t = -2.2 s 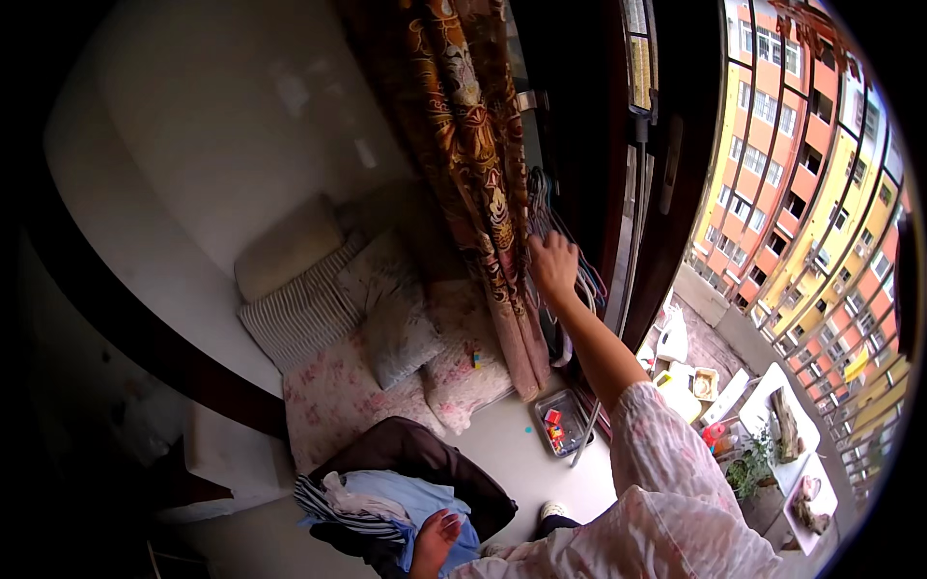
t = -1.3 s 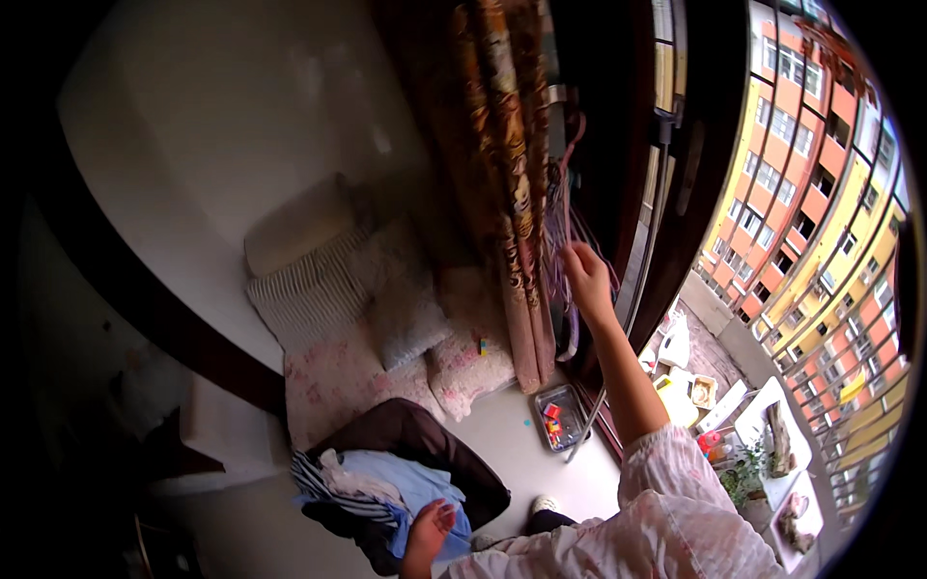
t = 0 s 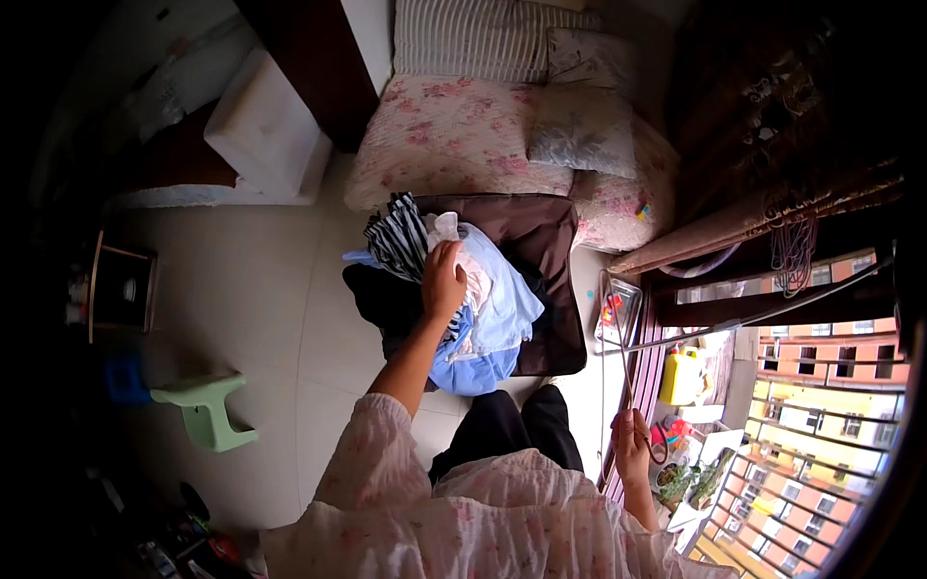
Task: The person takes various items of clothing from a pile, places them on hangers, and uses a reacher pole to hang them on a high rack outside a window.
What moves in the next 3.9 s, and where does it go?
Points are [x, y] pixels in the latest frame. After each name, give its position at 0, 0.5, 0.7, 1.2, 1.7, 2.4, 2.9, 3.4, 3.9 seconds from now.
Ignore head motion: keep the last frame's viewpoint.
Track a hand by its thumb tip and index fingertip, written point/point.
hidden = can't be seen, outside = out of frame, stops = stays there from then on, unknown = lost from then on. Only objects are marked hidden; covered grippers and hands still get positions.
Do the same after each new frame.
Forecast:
dusty pink wire hanger: [617, 394] [599, 399] [598, 392] [598, 385] [594, 410] [607, 386] [633, 320] [641, 276] [750, 399]
black and white striped pants: [401, 243] [401, 243] [401, 243] [401, 243] [408, 322] [458, 206] [579, 325] [597, 350] [729, 435]
white frilly garment: [452, 261] [450, 295] [443, 294] [436, 286] [435, 275] stops
left hand: [458, 267]/[457, 243] [427, 292]/[423, 282] [428, 310]/[423, 308] [419, 305]/[418, 295] [403, 329]/[409, 333] [447, 152]/[432, 166] [601, 380]/[606, 374] [534, 312]/[562, 293] [768, 410]/[759, 397]
right hand: [628, 412]/[618, 429] [622, 412]/[607, 428] [622, 409]/[608, 425] [621, 408]/[609, 424] [610, 424]/[601, 437] [632, 401]/[614, 414] [615, 354]/[625, 334] [671, 336]/[670, 317] [729, 430]/[735, 427]

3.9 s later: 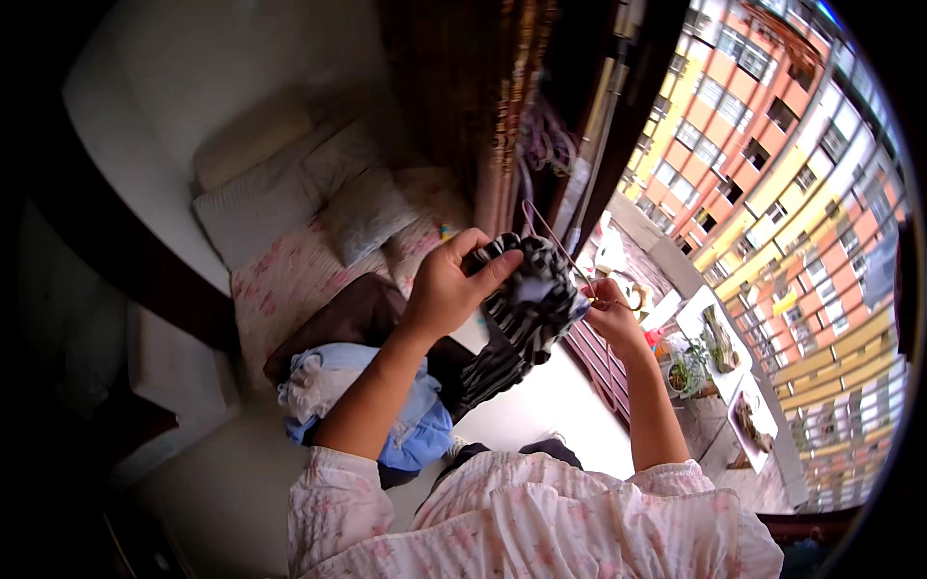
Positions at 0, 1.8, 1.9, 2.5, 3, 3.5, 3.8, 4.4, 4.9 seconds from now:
dusty pink wire hanger: [568, 268] [774, 312] [775, 309] [724, 334] [710, 338] [730, 320] [710, 342] [730, 332] [757, 300]
black and white striped pants: [524, 311] [692, 289] [690, 285] [707, 305] [701, 308] [727, 281] [731, 321] [700, 330] [698, 331]
left hand: [513, 263]/[500, 265] [623, 179]/[626, 172] [634, 166]/[640, 159] [599, 247]/[599, 248] [648, 247]/[644, 234] [592, 296]/[595, 288] [605, 284]/[608, 283] [678, 261]/[684, 255] [697, 269]/[702, 267]
right hand: [576, 304]/[586, 297] [769, 269]/[779, 269] [775, 271]/[784, 271] [716, 325]/[721, 332] [702, 343]/[707, 340] [736, 321]/[741, 325] [706, 347]/[715, 351] [733, 342]/[734, 358] [789, 318]/[776, 318]

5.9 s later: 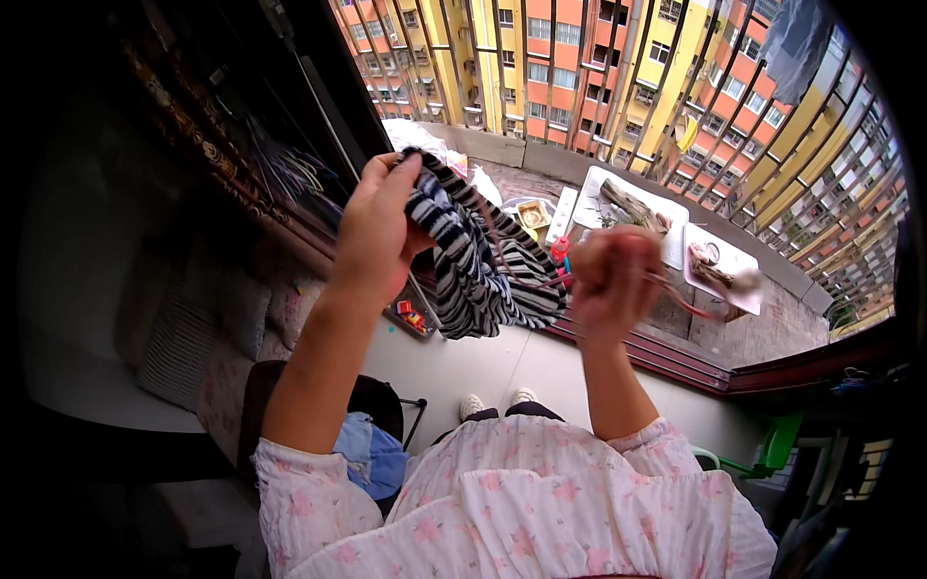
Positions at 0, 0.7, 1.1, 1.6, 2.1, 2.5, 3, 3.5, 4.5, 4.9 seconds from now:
dusty pink wire hanger: [543, 239] [440, 266] [480, 275] [520, 203] [528, 161] [484, 114] [504, 51] [627, 61] outside hidden
black and white striped pants: [478, 261] [429, 311] [459, 313] [503, 274] [509, 213] [387, 111] [433, 9] [537, 38] outside hidden
metal reacher pole: [330, 123] [330, 123] [330, 123] [330, 123] [330, 123] [341, 167] [351, 146] [559, 166] [575, 130] [748, 150]
left hand: [406, 158]/[414, 157] [323, 218]/[323, 223] [386, 232]/[374, 226] [420, 233]/[420, 220] [436, 176]/[438, 175] [342, 155]/[333, 152] [357, 144]/[361, 152] [547, 238]/[540, 232] [593, 209]/[578, 200] [788, 156]/[767, 159]
right hand: [633, 248]/[610, 243] [527, 271]/[537, 271] [469, 254]/[483, 246] [519, 166]/[527, 170] [528, 127]/[539, 131] [536, 113]/[544, 120] [563, 97]/[568, 109] [648, 6]/[648, 29] [717, 145]/[723, 129] [564, 299]/[595, 288]

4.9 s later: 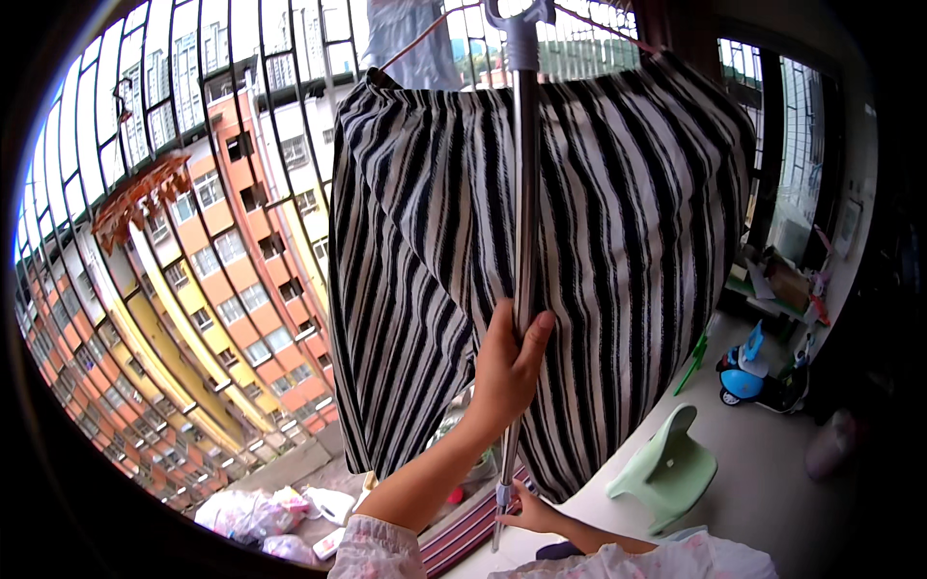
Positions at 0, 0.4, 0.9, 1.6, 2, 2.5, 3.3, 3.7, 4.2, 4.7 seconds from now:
dusty pink wire hanger: [514, 36] [709, 18] [652, 14] outside outside [590, 8] outside stops
black and white striped pants: [529, 261] [726, 144] [685, 118] [549, 42] [553, 42] [599, 56] [573, 52] stops
metal reacher pole: [519, 347] [581, 240] [604, 187] [582, 105] [584, 99] [596, 108] [518, 110] [464, 111] [471, 106] [473, 97]
pale blue dress and pink top on hangers: [408, 41] [408, 41] [408, 41] [408, 41] [408, 41] [408, 41] [408, 41] [408, 41] [436, 66] [452, 55]
left hand: [547, 317]/[531, 330] [612, 134]/[607, 155] [624, 189]/[618, 185] [499, 330]/[500, 331] [494, 359]/[493, 359] [504, 363]/[501, 363] [557, 323]/[534, 316] [520, 322]/[514, 322] [519, 323]/[522, 322] [501, 301]/[501, 294]
right hand: [498, 519]/[501, 489] [555, 502]/[556, 502] [594, 391]/[597, 399] [588, 156]/[590, 166] [584, 141]/[587, 149] [594, 139]/[595, 145] [535, 230]/[537, 236] [493, 215]/[497, 222] [489, 213]/[495, 220] [477, 185]/[483, 192]

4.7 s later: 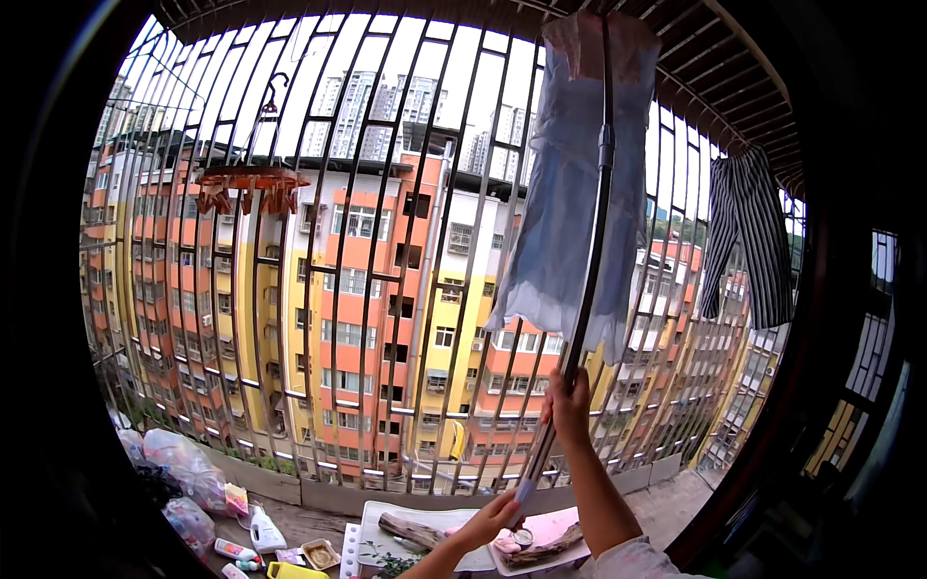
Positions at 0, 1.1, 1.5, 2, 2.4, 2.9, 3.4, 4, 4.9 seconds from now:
metal reacher pole: [597, 261] hidden hidden hidden hidden hidden hidden [141, 528] [145, 497]
left hand: [516, 506]/[525, 497] outside unknown
right hand: [555, 374]/[560, 385] outside unknown

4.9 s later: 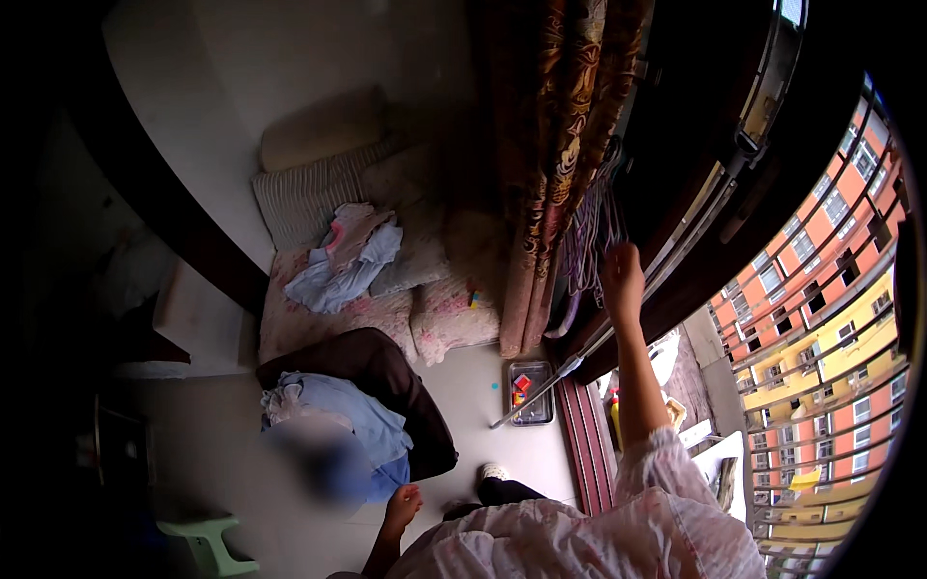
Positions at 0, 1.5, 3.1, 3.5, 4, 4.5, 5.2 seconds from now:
bright pink plastic hanger: [614, 232] [469, 514] [381, 314] [382, 347] [347, 361] [404, 356] [268, 342]
light blue shirt: [362, 417] [359, 410] [323, 373] [347, 393] [359, 402] [347, 437] [287, 389]
left hand: [417, 493]/[416, 489] [324, 393]/[316, 382] [253, 366]/[250, 366] [275, 376]/[273, 373] [324, 365]/[326, 345] [318, 405]/[318, 390] [234, 336]/[228, 321]
right hand: [609, 257]/[618, 249] [478, 483]/[473, 498] [391, 322]/[400, 317] [392, 354]/[401, 352] [334, 347]/[354, 340] [446, 399]/[425, 398] [354, 374]/[339, 421]

